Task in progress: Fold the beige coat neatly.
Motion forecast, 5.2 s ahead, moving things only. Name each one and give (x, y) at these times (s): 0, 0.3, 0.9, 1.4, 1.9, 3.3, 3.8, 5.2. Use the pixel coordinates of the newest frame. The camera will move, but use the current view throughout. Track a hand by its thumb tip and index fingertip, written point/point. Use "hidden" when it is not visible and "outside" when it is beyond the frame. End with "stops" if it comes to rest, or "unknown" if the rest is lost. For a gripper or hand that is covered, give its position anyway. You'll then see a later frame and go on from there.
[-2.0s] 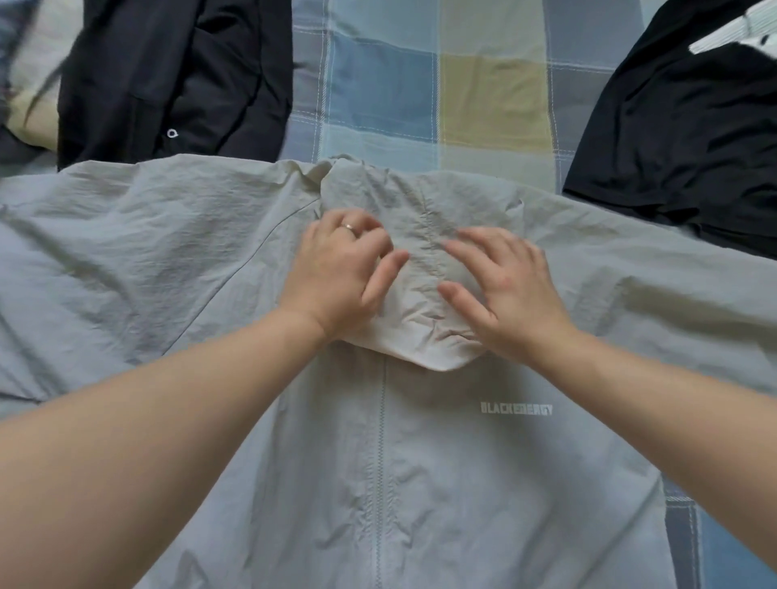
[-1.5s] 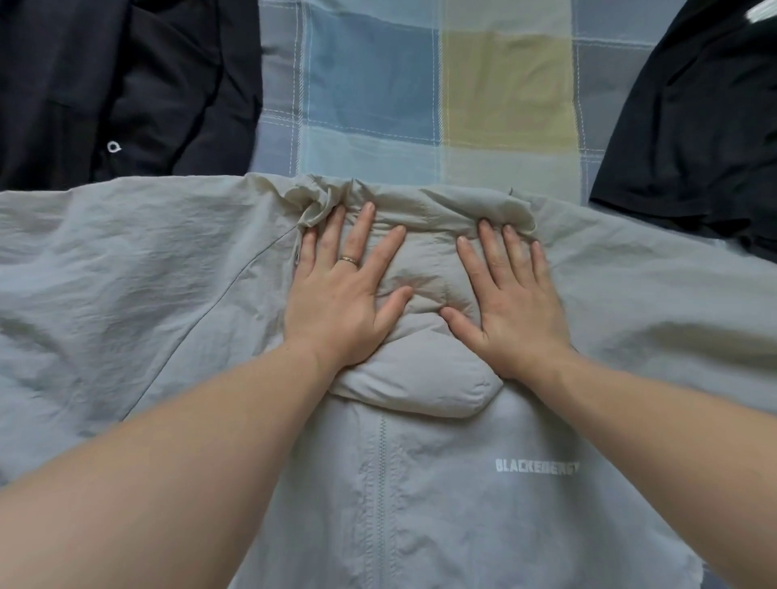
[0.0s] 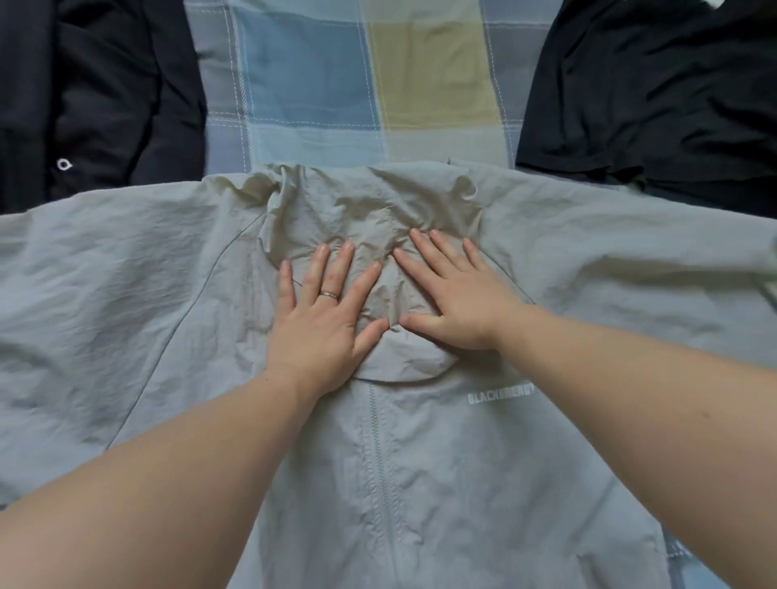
beige hooded coat: (382, 407) (382, 407) (382, 407) (523, 281) (421, 348) (78, 302) (72, 297) (229, 277)
left hand: (385, 316)/(371, 259) (465, 320)/(453, 262) (757, 397)/(751, 337) outside/(755, 345) outside unknown
right hand: (402, 312)/(399, 242) (520, 306)/(528, 238) outside outside outside outside outside outside

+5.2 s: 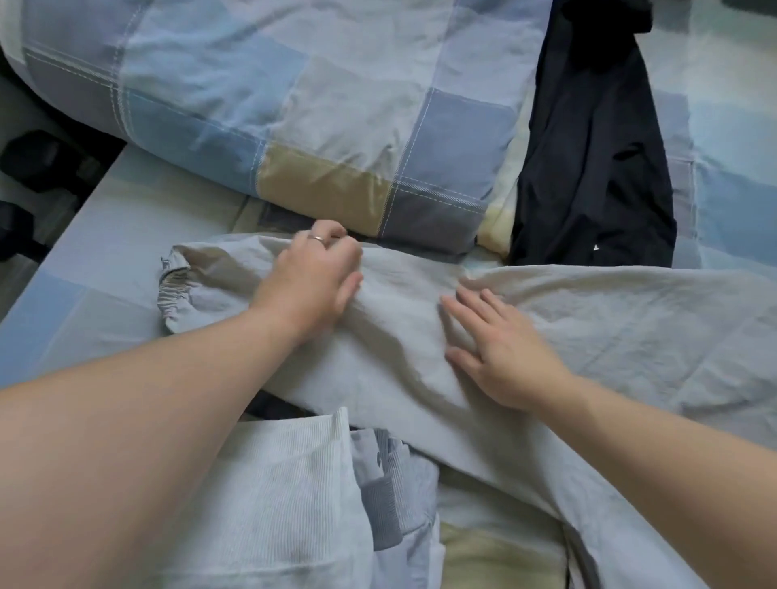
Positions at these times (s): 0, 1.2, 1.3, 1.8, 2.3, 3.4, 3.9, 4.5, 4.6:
beige hooded coat: (607, 352) (576, 454) (576, 454) (576, 454) (576, 454) (633, 553) (660, 575) outside outside
left hand: (359, 270)/(355, 254) (438, 313)/(438, 279) (507, 328)/(498, 291) (674, 506)/(658, 433) outside outside outside outside outside
right hand: (447, 345)/(441, 294) (468, 332)/(459, 290) (563, 348)/(558, 294) outside outside outside outside outside outside

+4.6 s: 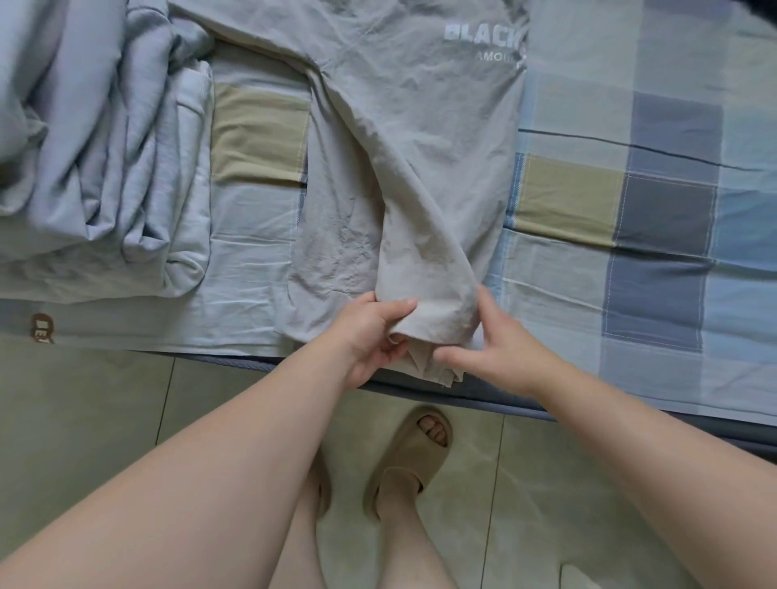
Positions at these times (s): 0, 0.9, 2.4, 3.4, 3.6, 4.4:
beige hooded coat: (407, 152) (406, 162) (397, 167) (397, 167) (397, 167) (331, 22)
left hand: (415, 307)/(413, 297) (319, 299)/(296, 299) (343, 324)/(337, 266) outside outside outside
right hand: (436, 350)/(441, 282) (405, 286)/(470, 276) (373, 307)/(396, 265) outside outside outside

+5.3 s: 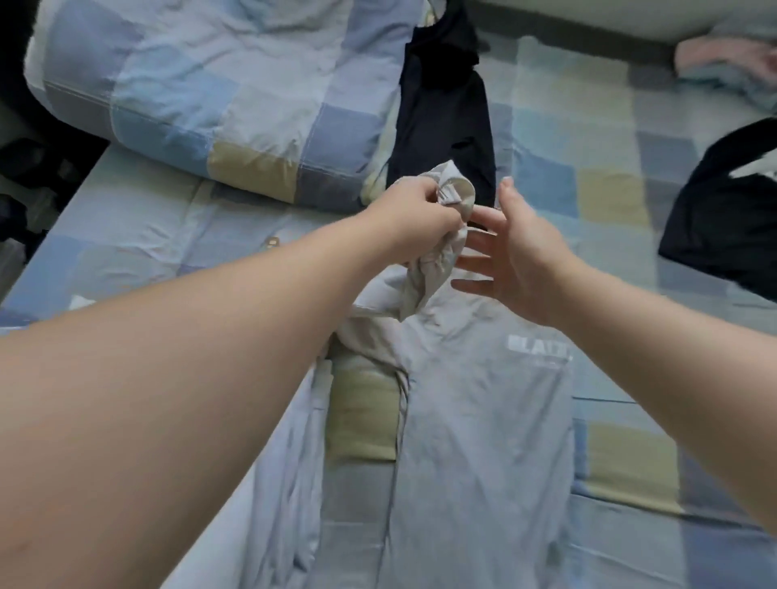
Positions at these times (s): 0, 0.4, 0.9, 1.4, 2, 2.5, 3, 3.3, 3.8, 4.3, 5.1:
beige hooded coat: (480, 401) (517, 443) (493, 449) (479, 416) (479, 416) (479, 416) (479, 416) (479, 416) (487, 470) outside (505, 492)
left hand: (457, 223)/(457, 218) (720, 329)/(717, 317) (628, 333)/(630, 321) (509, 323)/(502, 295) (488, 341)/(482, 307) (488, 390)/(477, 351) (472, 543)/(461, 488) outside/(400, 544) outside outside (481, 403)/(499, 408)
right hand: (504, 179)/(445, 209) outside/(694, 297) (735, 300)/(678, 314) (525, 331)/(532, 295) (502, 343)/(513, 311) (510, 386)/(518, 353) (516, 552)/(527, 505) outside outside outside (612, 428)/(597, 417)

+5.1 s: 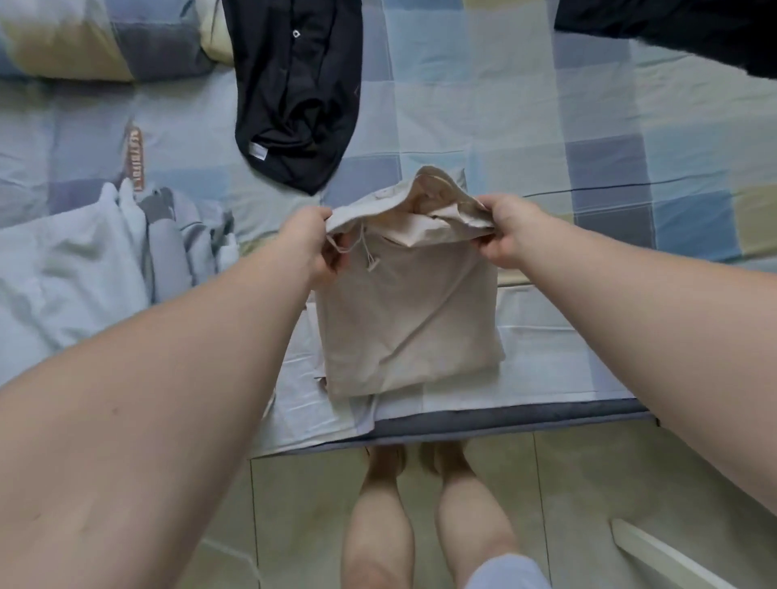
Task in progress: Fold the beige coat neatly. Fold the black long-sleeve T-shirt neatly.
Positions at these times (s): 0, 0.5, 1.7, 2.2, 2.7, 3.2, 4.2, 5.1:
beige hooded coat: (410, 298) (402, 281) (78, 317) outside (51, 336) stops
black long-sleeve T-shirt with lettering: (297, 79) (297, 79) (297, 79) (297, 79) (297, 79) (297, 79) (297, 79) (297, 18)
left hand: (339, 217)/(352, 215) (359, 257)/(306, 256) outside outside (4, 352)/outside outside (501, 170)/(472, 133) (296, 168)/(293, 159)
right hand: (462, 206)/(457, 203) (445, 246)/(482, 242) (138, 203)/(116, 197) (23, 281)/(33, 280) (37, 343)/(49, 284) outside (621, 161)/(612, 121) (338, 180)/(322, 148)

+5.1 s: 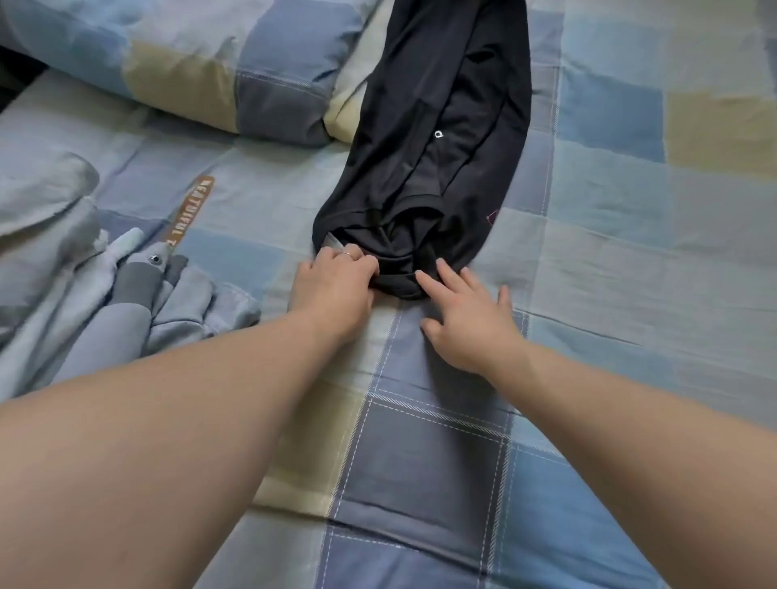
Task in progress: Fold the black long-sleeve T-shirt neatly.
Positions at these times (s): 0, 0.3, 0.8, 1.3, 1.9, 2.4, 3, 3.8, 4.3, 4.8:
black long-sleeve T-shirt with lettering: (443, 121) (450, 53) hidden hidden hidden hidden hidden hidden hidden hidden
left hand: (372, 282)/(372, 269) (413, 256)/(406, 260) unknown
right hand: (424, 317)/(418, 267) (439, 290)/(439, 222) unknown

